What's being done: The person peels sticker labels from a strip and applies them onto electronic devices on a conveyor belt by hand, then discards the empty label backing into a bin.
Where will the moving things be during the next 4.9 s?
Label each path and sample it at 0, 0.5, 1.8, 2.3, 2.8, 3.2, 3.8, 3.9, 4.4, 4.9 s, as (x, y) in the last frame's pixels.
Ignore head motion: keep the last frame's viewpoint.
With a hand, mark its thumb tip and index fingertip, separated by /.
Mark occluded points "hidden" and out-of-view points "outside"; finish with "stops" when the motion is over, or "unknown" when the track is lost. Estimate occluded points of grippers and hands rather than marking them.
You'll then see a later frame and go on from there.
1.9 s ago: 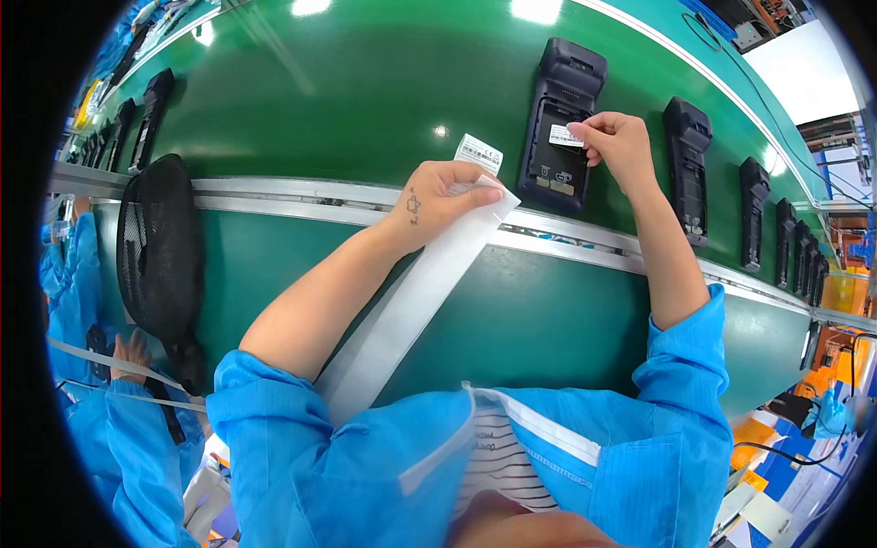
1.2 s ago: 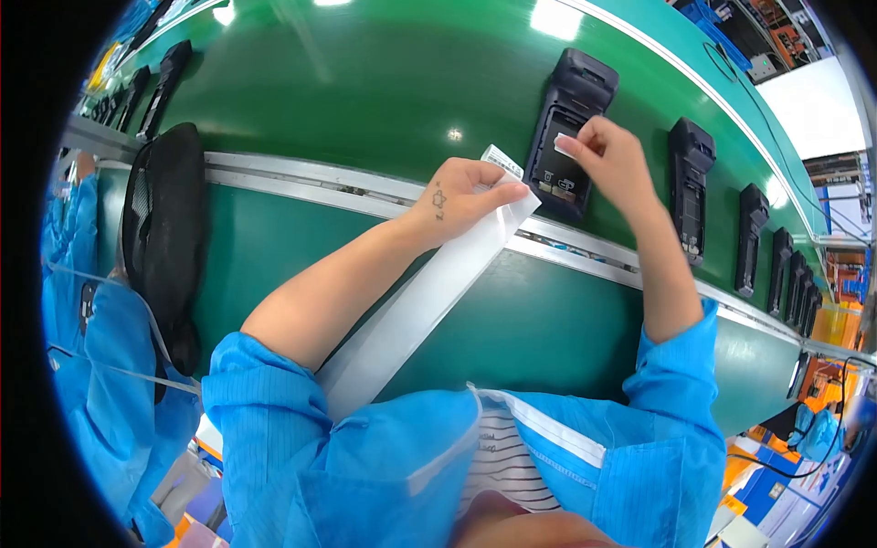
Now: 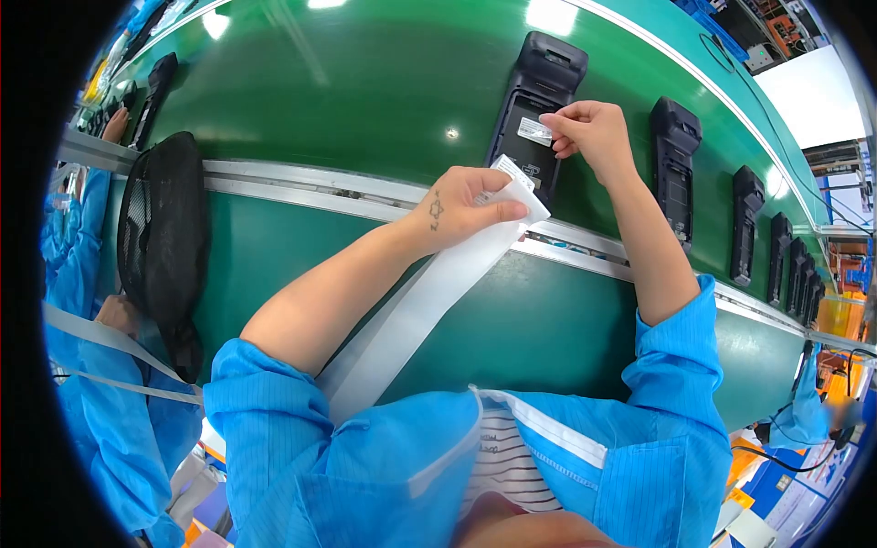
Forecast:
long white label backing strip: (428, 295) (444, 300) (497, 316) (527, 309) (530, 318) (539, 319) (555, 319) (555, 320) (565, 325) (581, 325)
white barcode label: (514, 173) (533, 180) (588, 202) (581, 192) (631, 160) (675, 187) (667, 186) stops
white barcode label: hidden hidden hidden hidden (593, 208) (606, 204) (620, 215) (621, 215) (621, 214) (639, 219)
left hand: (526, 212)/(527, 211) (544, 222)/(541, 218) (586, 246)/(593, 232) (596, 237)/(595, 229) (600, 251)/(596, 241) (611, 247)/(606, 240) (624, 239)/(617, 234) (623, 239)/(619, 236) (637, 237)/(624, 244) (653, 251)/(639, 240)
right hand: (544, 117)/(553, 123) (545, 117)/(551, 122) (593, 204)/(599, 207) (598, 198)/(598, 193) (653, 167)/(651, 166) (684, 180)/(683, 184) (676, 180)/(676, 182) (674, 181)/(674, 183) (664, 204)/(668, 205) (659, 233)/(659, 233)

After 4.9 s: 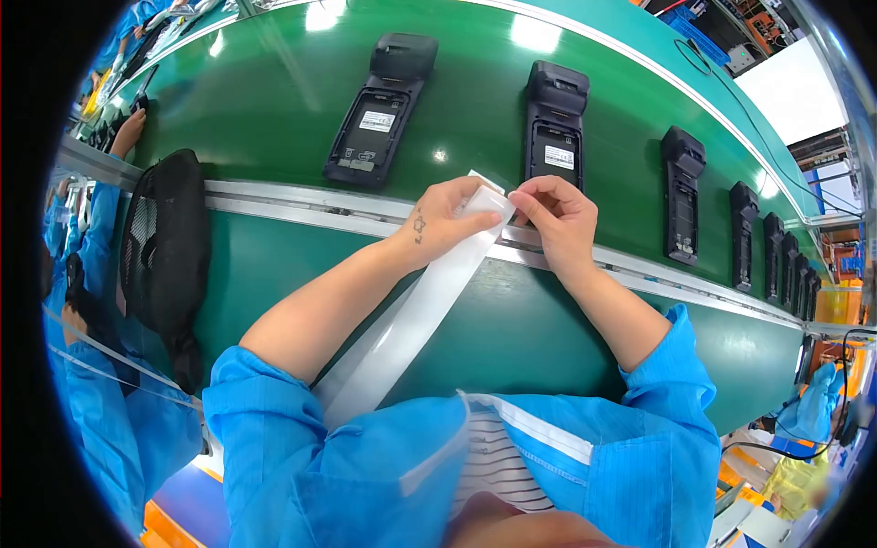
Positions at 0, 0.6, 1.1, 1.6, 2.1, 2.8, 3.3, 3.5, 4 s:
long white label backing strip: (425, 301) (444, 306) (461, 307) (473, 318) (493, 325) (528, 328) (553, 326) (552, 329) (560, 326)
white barcode label: (485, 182) (509, 191) (526, 195) (550, 205) (577, 207) (591, 222) (613, 207) (703, 170) (693, 213)
left hand: (502, 214)/(499, 208) (522, 225)/(516, 219) (538, 227)/(533, 221) (554, 242)/(555, 238) (574, 260)/(570, 255) (588, 270)/(588, 262) (607, 261)/(602, 260) (607, 268)/(604, 264) (607, 261)/(606, 252)
right hand: (517, 194)/(520, 195) (565, 142)/(572, 149) (567, 146)/(572, 149) (569, 155)/(583, 150) (578, 212)/(579, 208) (590, 236)/(594, 238) (620, 208)/(624, 208) (707, 173)/(705, 172) (695, 205)/(695, 207)

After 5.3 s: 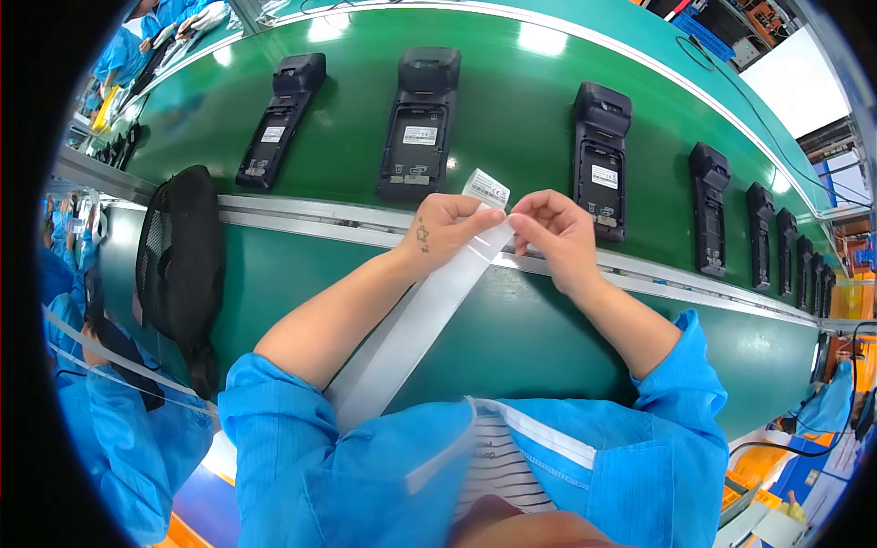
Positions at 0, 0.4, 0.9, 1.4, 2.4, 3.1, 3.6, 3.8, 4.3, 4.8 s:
long white label backing strip: (426, 311) (443, 311) (456, 312) (471, 316) (504, 336) (530, 338) (551, 332) (550, 333) (570, 330) (589, 332)
white barcode label: (486, 189) (511, 202) (528, 202) (544, 206) (581, 221) (605, 237) (627, 212) (728, 176) (717, 225) (715, 227)
white barcode label: hidden hidden hidden hidden hidden hidden (597, 227) (601, 229) (611, 231) (628, 234)
left hand: (496, 213)/(496, 230) (519, 238)/(520, 230) (532, 234)/(530, 229) (546, 237)/(543, 235) (574, 269)/(577, 261) (595, 281)/(599, 270) (604, 270)/(601, 263) (606, 271)/(603, 262) (616, 269)/(612, 262) (630, 266)/(627, 256)
right hand: (513, 219)/(516, 213) (549, 200)/(551, 196) (612, 163)/(616, 170) (610, 168)/(613, 170) (584, 225)/(589, 225) (597, 252)/(604, 248) (631, 206)/(632, 205) (731, 178)/(728, 176) (717, 218)/(717, 220) (714, 218)/(715, 222)

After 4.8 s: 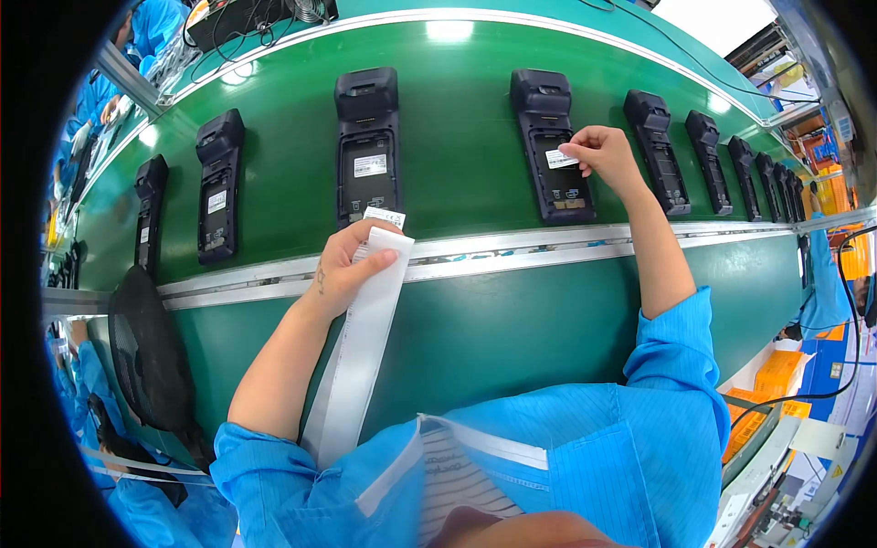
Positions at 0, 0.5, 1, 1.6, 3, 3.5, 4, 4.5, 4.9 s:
long white label backing strip: (360, 342) (374, 341) (392, 340) (410, 339) (453, 346) (465, 348) (486, 347) (520, 327) (530, 325)
white barcode label: (384, 218) (402, 218) (411, 212) (441, 218) (494, 215) (527, 204) (530, 228) (537, 207) (696, 133)
left hand: (394, 254)/(400, 242) (410, 242)/(416, 248) (426, 235)/(430, 239) (458, 246)/(458, 245) (509, 260)/(514, 256) (526, 264)/(524, 259) (537, 276)/(535, 264) (552, 251)/(549, 246) (560, 249)/(558, 242)
right hand: (564, 147)/(571, 151) (568, 150)/(593, 149) (443, 239)/(450, 233) (572, 141)/(576, 144) (513, 213)/(513, 200) (525, 212)/(532, 208) (539, 240)/(538, 237) (556, 204)/(556, 200) (707, 136)/(705, 136)

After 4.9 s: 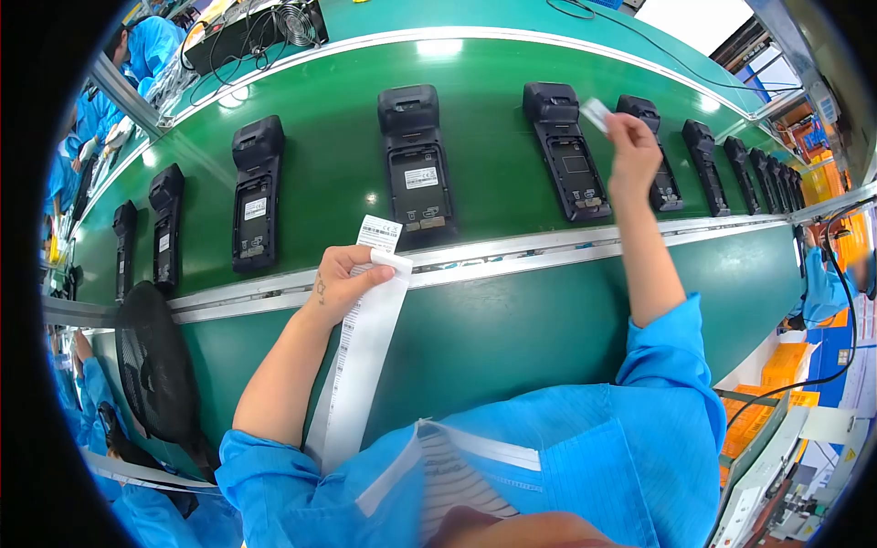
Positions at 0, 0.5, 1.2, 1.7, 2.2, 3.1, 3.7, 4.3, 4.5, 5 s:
long white label backing strip: (362, 352) (377, 349) (396, 345) (411, 343) (428, 343) (454, 334) (474, 328) (491, 325) (494, 337) (508, 340)
white barcode label: (598, 115) (583, 159) (577, 160) stops
white barcode label: (380, 233) (402, 226) (430, 226) (446, 224) (455, 226) (490, 221) (510, 220) (531, 221) (536, 219) (559, 205)
left hand: (392, 276)/(399, 267) (411, 267)/(416, 256) (422, 255)/(430, 253) (439, 250)/(444, 253) (454, 246)/(456, 257) (493, 251)/(490, 247) (511, 245)/(507, 243) (528, 243)/(530, 245) (537, 257)/(541, 253) (555, 260)/(553, 257)
right hand: (613, 116)/(613, 116) (589, 149)/(591, 152) (580, 150)/(583, 152) (575, 154)/(587, 157) (478, 245)/(478, 239) (584, 148)/(587, 152) (578, 154)/(581, 156) (575, 158)/(592, 154) (550, 204)/(551, 194) (555, 213)/(558, 208)

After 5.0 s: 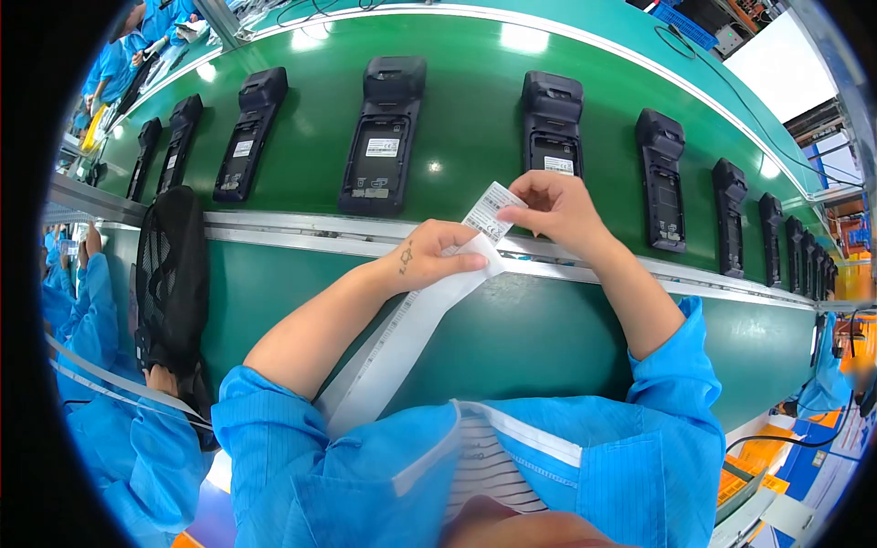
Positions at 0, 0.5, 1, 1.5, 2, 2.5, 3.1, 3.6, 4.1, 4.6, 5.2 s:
long white label backing strip: (406, 332) (429, 334) (449, 328) (466, 325) (488, 321) (503, 320) (516, 331) (537, 329) (549, 330) (567, 330) (580, 330)
white barcode label: (502, 203) (507, 234) (509, 211) (677, 191) (669, 193) (667, 195) (675, 199) stops
left hand: (484, 264)/(489, 260) (501, 278)/(511, 269) (513, 257)/(519, 253) (529, 246)/(526, 245) (543, 245)/(543, 237) (551, 235)/(553, 229) (563, 237)/(555, 250) (594, 257)/(590, 251) (604, 252)/(596, 249) (617, 250)/(612, 252) (631, 260)/(627, 260)
right hand: (502, 211)/(510, 208) (506, 247)/(510, 246) (531, 207)/(532, 207) (684, 181)/(685, 186) (675, 186)/(676, 189) (672, 187)/(677, 194) (590, 250)/(588, 243) (655, 197)/(653, 198) (674, 187)/(676, 191) (674, 188)/(676, 193) (669, 197)/(676, 194)

